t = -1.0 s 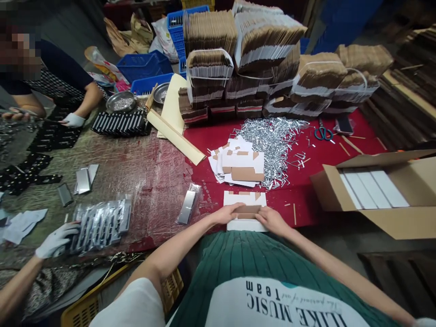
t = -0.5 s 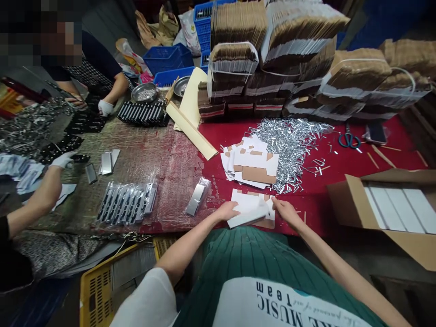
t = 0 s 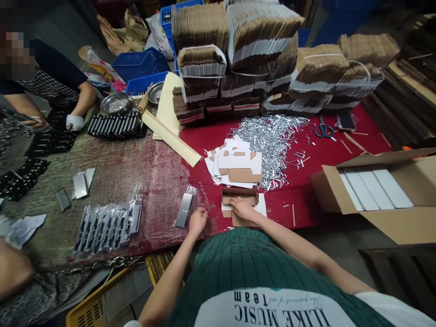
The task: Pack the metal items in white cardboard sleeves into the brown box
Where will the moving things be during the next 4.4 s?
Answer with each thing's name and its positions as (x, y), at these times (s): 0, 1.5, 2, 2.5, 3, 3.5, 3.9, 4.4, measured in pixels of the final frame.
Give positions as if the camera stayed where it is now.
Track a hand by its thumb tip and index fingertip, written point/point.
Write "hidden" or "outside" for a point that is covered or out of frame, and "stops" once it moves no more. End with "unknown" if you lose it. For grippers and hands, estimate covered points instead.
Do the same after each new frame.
white cardboard sleeve box: hidden (243, 203) (240, 203) (242, 204) (291, 196) (411, 174) (404, 178) (405, 177)
white cardboard sleeve box: (245, 211) (245, 211) (245, 211) (245, 211) (263, 199) (268, 195) (290, 189) (291, 191)
plastic-wrapped metal item: (185, 208) (241, 205) hidden hidden hidden hidden hidden hidden
left hand: (205, 212)/(205, 211) (228, 201)/(229, 201) (236, 214)/(234, 198) (235, 214)/(237, 199) (228, 190)/(223, 183) (227, 198)/(222, 192) (232, 195)/(226, 194) (231, 196)/(227, 194)

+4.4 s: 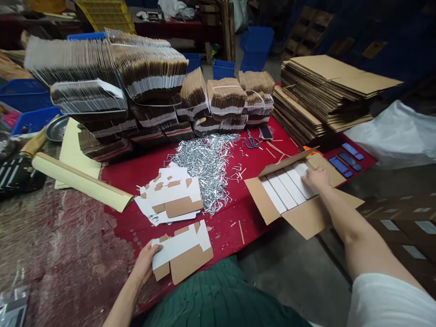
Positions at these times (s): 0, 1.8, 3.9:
white cardboard sleeve box: (181, 250) (161, 309) (153, 260)
row of plastic-wrapped metal items: (14, 311) (14, 311) (76, 323)
left hand: (164, 247)/(161, 245) (166, 284)/(170, 271) outside

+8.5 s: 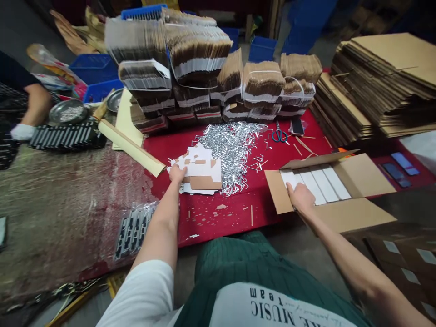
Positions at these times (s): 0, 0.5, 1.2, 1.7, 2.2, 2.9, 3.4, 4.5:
white cardboard sleeve box: (200, 174) (199, 185) (198, 178) (216, 231) (218, 234) (211, 197) (217, 208) (208, 217)
plastic-wrapped metal item: hidden hidden hidden (164, 228) (164, 228) (164, 228) (175, 218) (211, 218)
left hand: (186, 168)/(181, 168) (176, 178)/(177, 175) (166, 215)/(170, 208) (200, 220)/(205, 216) (207, 230)/(216, 218) (204, 219)/(207, 221) (181, 227)/(183, 218) (208, 225)/(217, 214)
right hand: (289, 184)/(297, 189) (225, 198)/(226, 190) (195, 181)/(193, 174) (215, 244)/(207, 242) (228, 223)/(230, 229) (206, 211)/(208, 208) (242, 189)/(243, 186) unknown

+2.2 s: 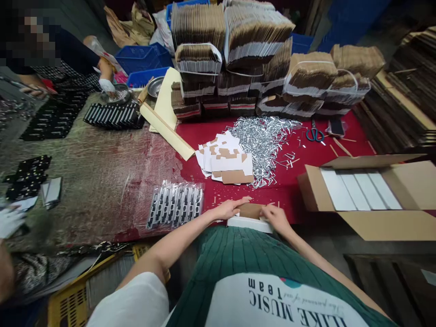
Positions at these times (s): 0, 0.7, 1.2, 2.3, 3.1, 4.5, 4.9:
white cardboard sleeve box: (250, 218) (242, 183) (245, 196) (240, 200) (239, 203) hidden (349, 185)
plastic-wrapped metal item: (198, 203) (198, 203) (207, 197) (246, 201) hidden hidden hidden
left hand: (240, 213)/(249, 203) (234, 203)/(236, 205) (210, 207)/(212, 200) (239, 209)/(249, 200) (234, 211)/(234, 196) (217, 157)/(213, 160) (214, 158)/(210, 155)
right hand: (262, 209)/(262, 217) (239, 195)/(239, 193) (275, 180)/(274, 178) unknown

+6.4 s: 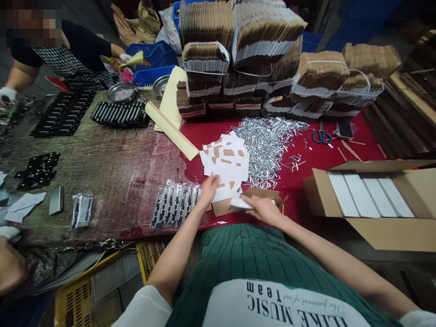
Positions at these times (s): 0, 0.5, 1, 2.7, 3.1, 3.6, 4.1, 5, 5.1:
white cardboard sleeve box: (253, 202) (250, 216) (254, 225) hidden (240, 199) (239, 201) (244, 206) (243, 208) (242, 210)
white cardboard sleeve box: (225, 196) (222, 199) (222, 199) (226, 169) stops
plastic-wrapped metal item: hidden hidden hidden hidden (211, 202) (209, 202) (244, 208) hidden hidden
left hand: (216, 181)/(218, 181) (246, 214)/(248, 204) (247, 226)/(248, 220) (213, 178)/(211, 167) (215, 214)/(218, 202) (213, 205)/(206, 192) (231, 204)/(233, 199) (238, 216)/(240, 203) (238, 219)/(241, 204)
right hand: (251, 211)/(244, 195) (260, 203)/(257, 200) (258, 224)/(265, 224) unknown

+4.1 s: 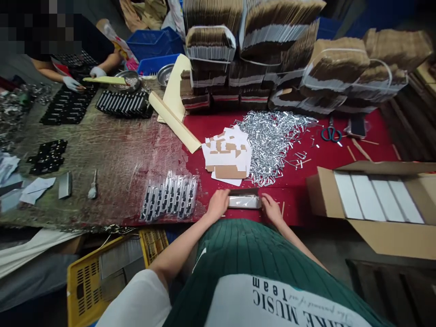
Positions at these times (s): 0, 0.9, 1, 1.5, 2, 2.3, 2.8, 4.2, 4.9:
white cardboard sleeve box: (244, 200) (242, 201) (242, 203) (240, 202) (238, 202) (311, 187) (386, 194) (387, 200) (387, 200)
white cardboard sleeve box: (226, 164) (226, 164) (226, 164) (226, 164) (226, 164) (229, 159) (227, 159) (255, 206) (257, 195)
left hand: (231, 197)/(233, 192) (237, 209)/(240, 196) (237, 212)/(241, 198) (233, 208)/(242, 200) (233, 208)/(238, 196) (212, 161)/(208, 157) (215, 151)/(203, 150) (239, 199)/(238, 193) (239, 194)/(237, 186)
right hand: (263, 195)/(260, 195) (250, 207)/(250, 195) (250, 208)/(249, 195) (250, 210)/(245, 198) (237, 209)/(238, 198) (308, 197)/(317, 181) (375, 187)/(377, 186) (246, 208)/(246, 207) (258, 202)/(252, 199)

